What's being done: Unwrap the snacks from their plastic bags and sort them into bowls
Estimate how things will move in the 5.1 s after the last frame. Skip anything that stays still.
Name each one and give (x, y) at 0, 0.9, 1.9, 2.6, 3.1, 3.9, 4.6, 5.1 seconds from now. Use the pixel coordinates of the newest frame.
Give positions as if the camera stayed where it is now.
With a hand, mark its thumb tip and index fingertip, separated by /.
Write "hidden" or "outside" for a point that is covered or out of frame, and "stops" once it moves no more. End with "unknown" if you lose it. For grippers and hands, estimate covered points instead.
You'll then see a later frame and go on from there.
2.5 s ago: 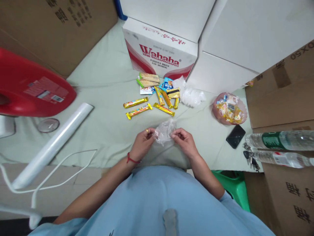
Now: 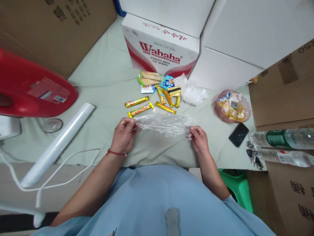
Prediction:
clear plastic wrap sheet: (163, 123) (171, 129) (164, 135) (168, 138) (171, 136) (169, 136) (168, 138) (165, 141)
left hand: (135, 119)/(131, 123) (154, 133)/(157, 124) (145, 122)/(140, 124) (155, 132)/(156, 127) (155, 139)/(158, 128) (155, 138)/(155, 123) (156, 139)/(156, 124) (154, 143)/(155, 129)
right hand: (190, 127)/(191, 131) (158, 135)/(162, 129) (189, 130)/(190, 131) (185, 126)/(187, 128) (195, 121)/(193, 120) (193, 112)/(190, 104) (187, 127)/(182, 124) (165, 111)/(167, 110)

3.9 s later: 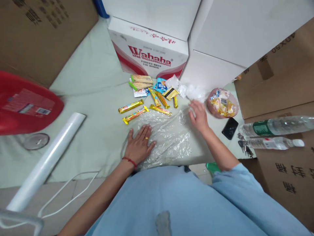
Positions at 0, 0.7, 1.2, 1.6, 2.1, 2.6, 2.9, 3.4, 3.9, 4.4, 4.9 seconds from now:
clear plastic wrap sheet: (168, 138) (167, 139) (165, 143) (165, 143) (165, 143) (165, 143) (165, 143) (165, 143) (165, 143) (164, 140) (160, 130)
bunch of yellow snack bars: (159, 102) (159, 102) (158, 102) (156, 97) (148, 94) (160, 135) (159, 136) (158, 138) (162, 138) (167, 137) (167, 137)
left hand: (154, 141)/(152, 126) (155, 141)/(153, 127) (153, 146)/(153, 132) (153, 145)/(153, 132) (153, 145)/(152, 132) (152, 145)/(148, 130) (152, 145)/(148, 130) (151, 145)/(147, 130) (147, 146)/(149, 132) (139, 158)/(145, 156) (134, 132)/(133, 128)
right hand: (188, 111)/(185, 104) (184, 126)/(179, 125) (161, 113)/(162, 112) (161, 101)/(164, 98) (150, 101)/(151, 95) (168, 135)/(164, 131) (164, 142)/(160, 132) (161, 144)/(157, 131) (167, 150)/(163, 138) (183, 155)/(178, 155) (178, 126)/(176, 129)

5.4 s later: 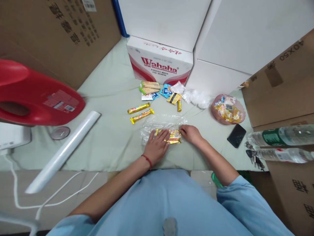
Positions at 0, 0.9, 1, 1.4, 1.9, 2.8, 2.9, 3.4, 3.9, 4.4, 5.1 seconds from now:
clear plastic wrap sheet: (166, 130) (168, 136) (169, 136) (166, 138) (167, 138) (169, 134) (168, 134) (164, 132) (165, 129) (176, 138) (227, 107)
bunch of yellow snack bars: (171, 136) (166, 135) (166, 135) (166, 137) (166, 137) (168, 134) (168, 134) (163, 132) (165, 129) (176, 138) (227, 107)
left hand: (169, 142)/(173, 133) (165, 144)/(168, 142) (159, 146)/(166, 144) (144, 126)/(141, 123) (148, 142)/(155, 139) (162, 147)/(169, 135) (163, 147)/(169, 135) (157, 152)/(166, 145) (152, 141)/(151, 133) (172, 141)/(168, 134) (141, 147)/(139, 141)
right hand: (181, 130)/(181, 132) (169, 143)/(161, 140) (169, 144)/(160, 142) (166, 146)/(159, 144) (165, 147)/(161, 144) (183, 134)/(184, 136) (178, 132)/(180, 135) (163, 137)/(160, 131) (168, 131)/(164, 126) (179, 137)/(181, 127) (229, 106)/(230, 105)

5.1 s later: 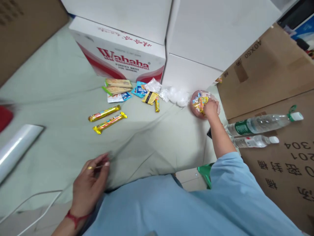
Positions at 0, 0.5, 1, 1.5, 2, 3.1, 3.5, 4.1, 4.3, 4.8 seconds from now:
clear plastic wrap sheet: (153, 86) (156, 88) (153, 88) (165, 138) (156, 143) (170, 147) (178, 144) (170, 140) (163, 140) (160, 139)
small folded white plastic piece: hidden hidden hidden (157, 139) (145, 139) (159, 149) (163, 114) (172, 94) stops
left hand: (109, 163)/(108, 155) (103, 171)/(108, 164) (100, 173)/(108, 168) (147, 148)/(148, 152) (141, 140)/(137, 141) (157, 151)/(154, 145) (160, 118)/(154, 110) (171, 144)/(167, 143) (160, 139)/(157, 140) (155, 141)/(152, 144)
right hand: (206, 103)/(207, 101) (165, 88)/(164, 89) (159, 87)/(159, 89) (174, 139)/(175, 138) (169, 141)/(171, 142) (171, 144)/(171, 146) (182, 139)/(183, 138) (173, 140)/(173, 141) (170, 140)/(170, 141) (163, 140)/(165, 141)

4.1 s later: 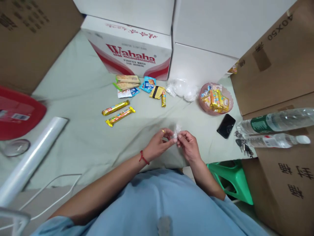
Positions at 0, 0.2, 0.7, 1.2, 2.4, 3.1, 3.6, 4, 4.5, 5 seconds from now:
clear plastic wrap sheet: (176, 134) (168, 134) (163, 134) (158, 133) (159, 147) (149, 134) (150, 128) (144, 136) (151, 134) (150, 129)
left hand: (176, 139)/(172, 137) (164, 133)/(162, 134) (159, 135)/(157, 138) (142, 134)/(142, 136) (165, 137)/(168, 129) (129, 119)/(125, 124) (132, 123)/(131, 124) (141, 132)/(138, 134) (125, 123)/(122, 127) (125, 125)/(115, 124)
right hand: (178, 135)/(178, 136) (174, 134)/(175, 135) (167, 134)/(170, 136) (174, 131)/(177, 132) (167, 168)/(167, 175) (181, 158)/(176, 159) (148, 142)/(149, 138) (145, 136)/(147, 138) (172, 126)/(176, 128) (172, 128)/(175, 129)

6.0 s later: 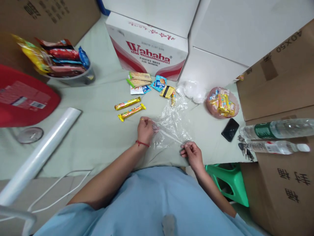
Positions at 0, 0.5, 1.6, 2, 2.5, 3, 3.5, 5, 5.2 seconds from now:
clear plastic wrap sheet: (171, 125) (167, 129) (165, 131) (166, 132) (159, 137) (160, 141) stops
yellow snack bar: (173, 98) (173, 98) (173, 98) (173, 98) (173, 98) (174, 101) (127, 99) (157, 124) (157, 125)
yellow snack bar: (128, 104) (128, 104) (128, 104) (128, 104) (128, 104) (128, 104) (123, 105) (157, 126) (157, 127)
yellow and orange snack bar: (132, 112) (132, 112) (132, 112) (132, 112) (132, 112) (132, 112) (132, 112) (160, 131) (160, 132)
left hand: (151, 118)/(150, 120) (146, 121)/(146, 124) (137, 122)/(138, 124) (142, 124)/(144, 120) (146, 133)/(146, 121) stops
right hand: (184, 144)/(184, 146) (184, 134)/(182, 135) (147, 154)/(144, 155) (138, 155)/(135, 154) (172, 134)/(170, 128) (173, 102)/(177, 101) (139, 101)/(135, 99) (160, 134)/(161, 121) (160, 135)/(162, 122)

